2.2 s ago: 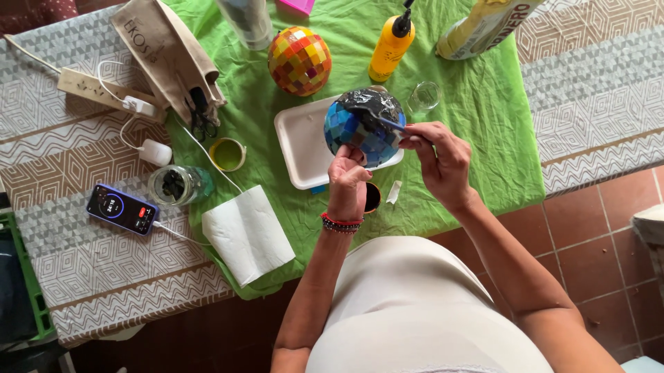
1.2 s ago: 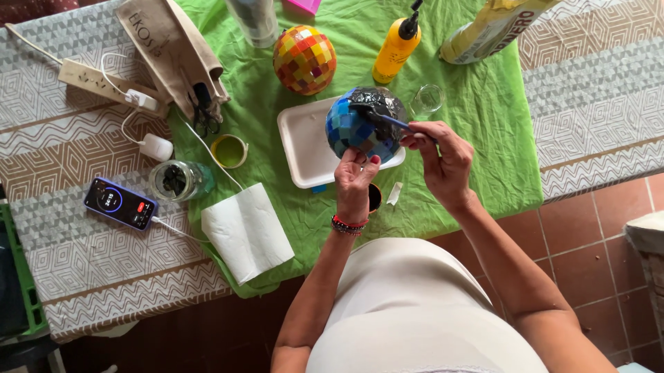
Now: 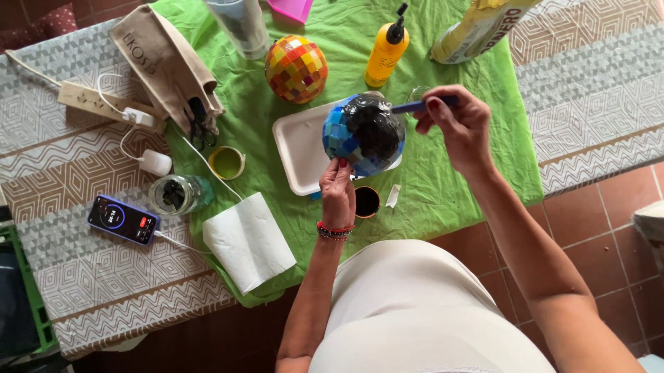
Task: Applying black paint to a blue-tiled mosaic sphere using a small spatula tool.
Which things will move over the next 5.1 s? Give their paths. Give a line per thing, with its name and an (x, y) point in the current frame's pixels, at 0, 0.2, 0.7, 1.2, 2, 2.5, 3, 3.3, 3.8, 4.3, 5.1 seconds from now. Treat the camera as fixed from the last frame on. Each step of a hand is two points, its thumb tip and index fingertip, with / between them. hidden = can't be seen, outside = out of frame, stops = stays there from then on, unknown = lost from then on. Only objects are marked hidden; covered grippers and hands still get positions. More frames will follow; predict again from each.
blue-handled spoon: (407, 108) (397, 97) (408, 107) (391, 85) (400, 89) (402, 87) (400, 89) (401, 88) (397, 108) (394, 118) (400, 107)
left hand: (345, 161)/(352, 146) (345, 161)/(352, 150) (351, 161)/(361, 165) (353, 165)/(361, 171) (356, 166)/(363, 174) (354, 168)/(361, 173) (355, 169)/(363, 171) (356, 170)/(365, 169) (354, 171)/(363, 159) stops
right hand: (433, 100)/(427, 98) (425, 87)/(419, 86) (428, 94)/(421, 92) (412, 68)/(406, 69) (423, 74)/(417, 74) (428, 76)/(422, 73) (427, 75)/(419, 73) (431, 80)/(424, 74) (425, 107)/(417, 103) (419, 121)/(411, 117) (429, 109)/(420, 103)

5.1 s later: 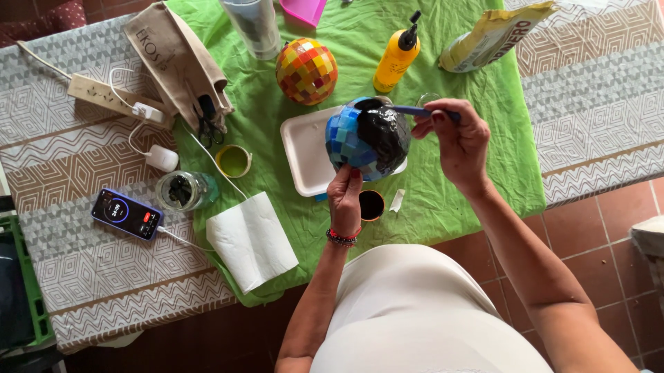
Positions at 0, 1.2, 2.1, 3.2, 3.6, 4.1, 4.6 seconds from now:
blue-handled spoon: (408, 110) (414, 115) (388, 141) (387, 138) (399, 127) (394, 145) (391, 147)
left hand: (358, 173)/(368, 161) (350, 169)/(357, 154) (359, 160)/(365, 146) (368, 166)/(373, 157) (366, 166)/(373, 155) (362, 165)/(369, 153) (361, 165)/(367, 153)
right hand: (437, 113)/(428, 107) (434, 125)/(427, 114) (410, 159)/(402, 146) (407, 152)/(398, 140) (421, 144)/(412, 133) (416, 161)/(407, 151) (415, 160)/(406, 152)

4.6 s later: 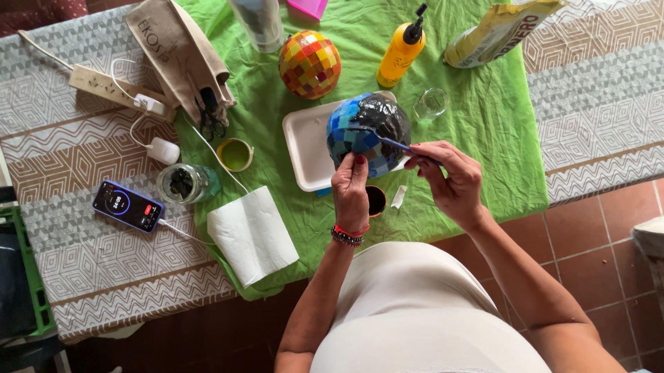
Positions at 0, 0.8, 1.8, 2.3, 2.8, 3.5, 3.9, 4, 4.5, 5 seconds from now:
blue-handled spoon: (394, 144) (399, 140) (400, 141) (402, 140) (407, 133) (408, 135) (409, 136) (405, 143) (417, 132) (408, 135)
right hand: (418, 158)/(409, 149) (422, 150)/(413, 143) (423, 147)/(416, 147) (425, 144)/(416, 145) (428, 138)/(420, 137) (428, 141)/(420, 138) (427, 144)/(421, 141) (425, 146)/(418, 144) (440, 136)/(435, 130) (430, 139)/(422, 135)

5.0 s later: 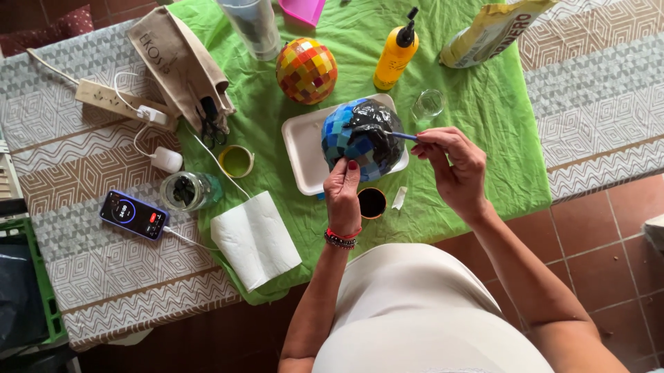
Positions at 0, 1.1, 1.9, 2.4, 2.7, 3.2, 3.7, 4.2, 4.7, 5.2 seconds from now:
left hand: (355, 163)/(361, 148) (352, 161)/(359, 148) (346, 158)/(352, 145) (346, 157)/(350, 145) (347, 155)/(352, 145) (344, 153)/(349, 147) (344, 151)/(350, 147) (350, 152)/(356, 146) (353, 161)/(356, 145) (360, 177)/(360, 136)
right hand: (425, 138)/(417, 135) (432, 133)/(424, 130) (422, 133)/(414, 124) (424, 147)/(414, 139) (423, 151)/(412, 144) (435, 148)/(426, 142) (432, 137)/(421, 135) (431, 126)/(420, 123) (433, 135)/(422, 128) (432, 142)/(420, 138)

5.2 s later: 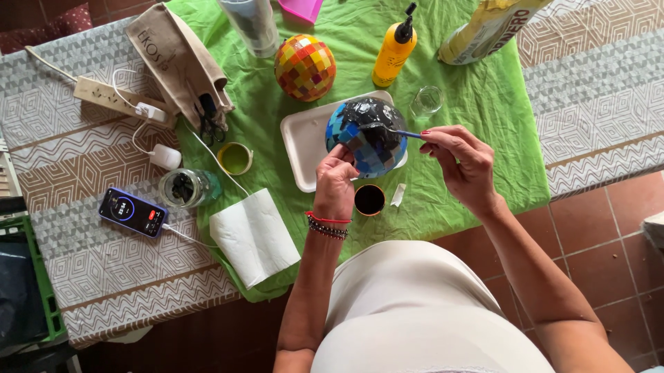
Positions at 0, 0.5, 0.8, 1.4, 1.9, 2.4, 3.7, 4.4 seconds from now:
blue mosaic sphere: (366, 137) (364, 137) (362, 133) (360, 134) (357, 131) stops
blue-handled spoon: (407, 134) (410, 140) (414, 136) (398, 119) (402, 130) (402, 124) (402, 122) (403, 128)
left hand: (361, 175)/(361, 133) (361, 164)/(355, 132) (344, 147)/(346, 138) (347, 142)/(348, 134) (337, 135)/(341, 131) (336, 136)/(339, 134) (326, 140)/(331, 138) (324, 141)/(328, 136)
right hand: (433, 139)/(420, 135) (434, 143)/(423, 140) (440, 142)/(430, 139) (421, 120)/(406, 112) (424, 133)/(413, 132) (425, 125)/(413, 123) (424, 121)/(413, 122) (427, 131)/(417, 126)

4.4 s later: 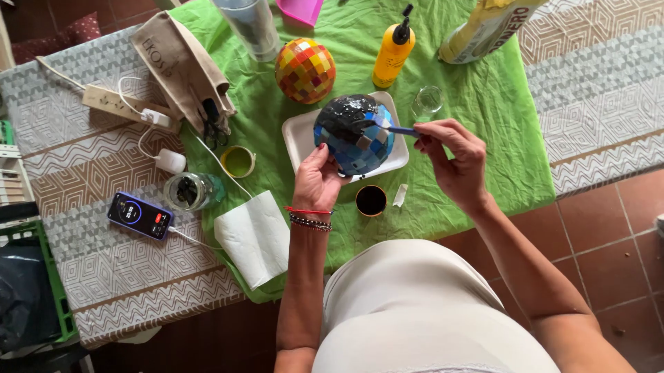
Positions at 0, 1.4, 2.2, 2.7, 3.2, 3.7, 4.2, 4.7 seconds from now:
blue mosaic sphere: (354, 135) (350, 136) (348, 137) (348, 137) (348, 138) (343, 136) stops
blue-handled spoon: (399, 131) (400, 125) (404, 122) (401, 121) (392, 128) (397, 114) (402, 116) (387, 118)
right hand: (423, 132)/(413, 129) (422, 128)/(416, 121) (423, 125)/(416, 118) (423, 126)/(415, 117) (413, 129)/(408, 118) (414, 136)/(408, 124) (406, 143)/(397, 140) (358, 149)/(384, 146)

